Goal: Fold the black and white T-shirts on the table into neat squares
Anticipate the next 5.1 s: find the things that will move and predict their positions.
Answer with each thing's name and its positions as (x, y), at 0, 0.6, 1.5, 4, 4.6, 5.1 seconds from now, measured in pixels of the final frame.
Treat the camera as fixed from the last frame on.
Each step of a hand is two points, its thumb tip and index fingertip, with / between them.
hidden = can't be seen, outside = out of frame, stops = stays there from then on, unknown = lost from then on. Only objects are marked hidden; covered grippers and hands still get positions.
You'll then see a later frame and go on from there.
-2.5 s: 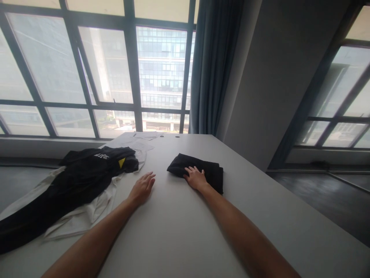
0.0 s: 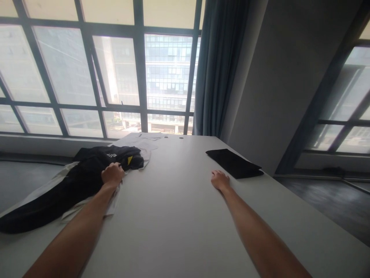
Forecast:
black T-shirt with white and yellow print: (113, 159) (161, 179) (175, 187) (170, 173) (175, 168) (177, 167)
left hand: (122, 167)/(121, 165) (191, 183)/(191, 182) (151, 176)/(151, 167) (165, 164)/(163, 161) (156, 172)/(154, 168) (165, 185)/(169, 181)
right hand: (214, 175)/(211, 172) (202, 170)/(201, 169) (220, 170)/(217, 165) (191, 164)/(190, 164) (196, 174)/(195, 168) (188, 193)/(186, 180)

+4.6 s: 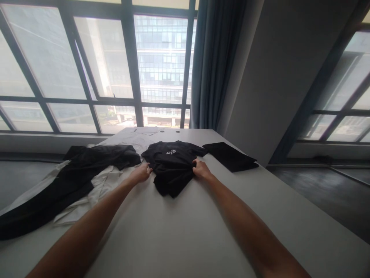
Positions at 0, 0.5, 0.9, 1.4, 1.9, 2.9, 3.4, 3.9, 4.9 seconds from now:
black T-shirt with white and yellow print: (172, 164) (173, 164) (171, 167) (176, 175) (176, 175) (176, 190) (176, 191) (174, 181) (173, 178)
left hand: (152, 170)/(150, 165) (161, 183)/(166, 178) (151, 183)/(155, 180) (146, 199)/(154, 183) (137, 192)/(141, 192) (127, 220)/(142, 190) (158, 159)/(155, 156) (144, 148)/(144, 149) (147, 142)/(145, 142)
right hand: (193, 170)/(192, 163) (185, 190)/(183, 176) (198, 174)/(191, 170) (209, 168)/(206, 167) (210, 188)/(207, 187) (225, 197)/(225, 192) (203, 158)/(206, 160) (201, 154)/(202, 151) (203, 142)/(203, 141)

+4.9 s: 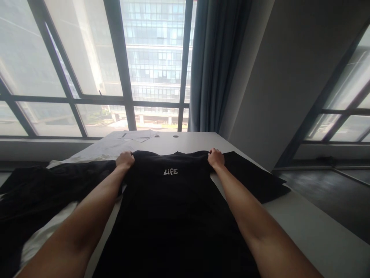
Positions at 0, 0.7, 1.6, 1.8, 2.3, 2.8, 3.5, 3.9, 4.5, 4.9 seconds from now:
black T-shirt with white and yellow print: (171, 208) (169, 199) (172, 207) (175, 215) (178, 232) (175, 230) (171, 216) (171, 214) (182, 211) (179, 212)
left hand: (134, 156)/(132, 154) (159, 170)/(153, 161) (134, 260)/(137, 227) outside/(130, 254) outside (125, 211)/(121, 218) (128, 170)/(120, 171) (136, 156)/(134, 155) (174, 158)/(175, 154) (151, 164)/(153, 158)
right hand: (210, 153)/(209, 151) (178, 168)/(183, 162) (229, 217)/(230, 210) (238, 217)/(238, 210) (257, 258)/(258, 243) (227, 211)/(234, 211) (204, 180)/(204, 181) stops

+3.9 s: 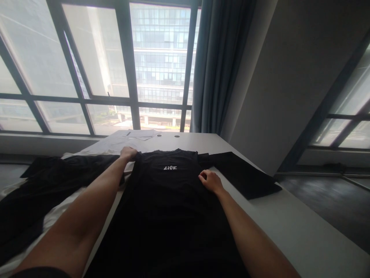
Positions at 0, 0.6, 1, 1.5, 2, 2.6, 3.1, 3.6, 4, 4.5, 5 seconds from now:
black T-shirt with white and yellow print: (169, 207) (179, 204) (176, 206) (178, 204) (177, 204) (178, 201) (176, 201) (176, 208) (176, 222) (181, 225) (182, 228)
left hand: (139, 152)/(137, 151) (174, 155)/(175, 152) (152, 160)/(154, 155) (157, 149)/(158, 143) (158, 162)/(155, 159) (152, 161)/(153, 161) (156, 168)/(155, 165) (147, 202)/(146, 198) (134, 250)/(131, 238) outside/(170, 257) outside/(163, 271)
right hand: (200, 176)/(200, 178) (200, 176)/(200, 177) (200, 176)/(200, 178) (200, 176)/(200, 177) (196, 173)/(196, 173) (176, 163)/(172, 162) (170, 174)/(168, 169) (170, 206)/(168, 196) (185, 226)/(183, 220) (182, 231)/(175, 216) (174, 232)/(168, 233)

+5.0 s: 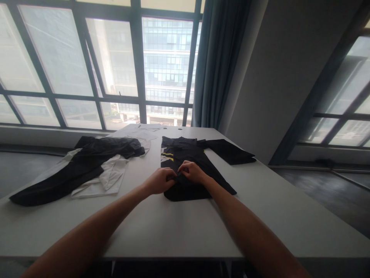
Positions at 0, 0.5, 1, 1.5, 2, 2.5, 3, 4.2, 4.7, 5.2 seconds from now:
black T-shirt with white and yellow print: (187, 164) (187, 166) (187, 166) (181, 166) (180, 167) (180, 166) (180, 165) hidden (177, 161) (177, 159)
left hand: (174, 181)/(177, 180) (173, 189)/(175, 176) (173, 189)/(174, 178) (172, 189)/(173, 178) (174, 196)/(179, 180) (173, 198)/(179, 181) (177, 197)/(184, 187) (171, 150)/(171, 148) (168, 144)/(170, 145) (171, 148)/(173, 146)
right hand: (182, 173)/(178, 173) (211, 169)/(216, 168) (208, 166)/(209, 166) (187, 174)/(185, 167) (183, 177)/(184, 176) (190, 190)/(190, 181) (184, 174)/(191, 179) unknown

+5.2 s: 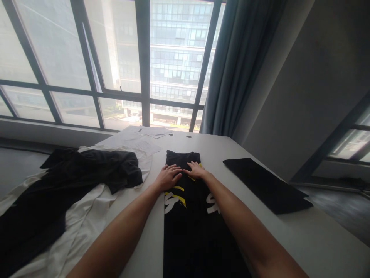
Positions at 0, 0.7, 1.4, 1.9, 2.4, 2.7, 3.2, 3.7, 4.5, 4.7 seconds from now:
black T-shirt with white and yellow print: (190, 205) (190, 205) (190, 205) (190, 205) (190, 205) (194, 209) (195, 213) (194, 208) (199, 223) (197, 215)
left hand: (181, 175)/(183, 170) (177, 171)/(176, 167) (177, 177)/(176, 171) (183, 211)/(183, 196) outside/(191, 257) outside outside (171, 271)/(175, 266) outside (175, 250)/(170, 233)
right hand: (183, 170)/(187, 162) (184, 165)/(189, 160) (185, 172)/(191, 163) (194, 202)/(195, 190) (218, 253)/(213, 231) outside/(221, 268) outside/(238, 276) (245, 269)/(228, 255) outside/(243, 260) (256, 242)/(233, 221)

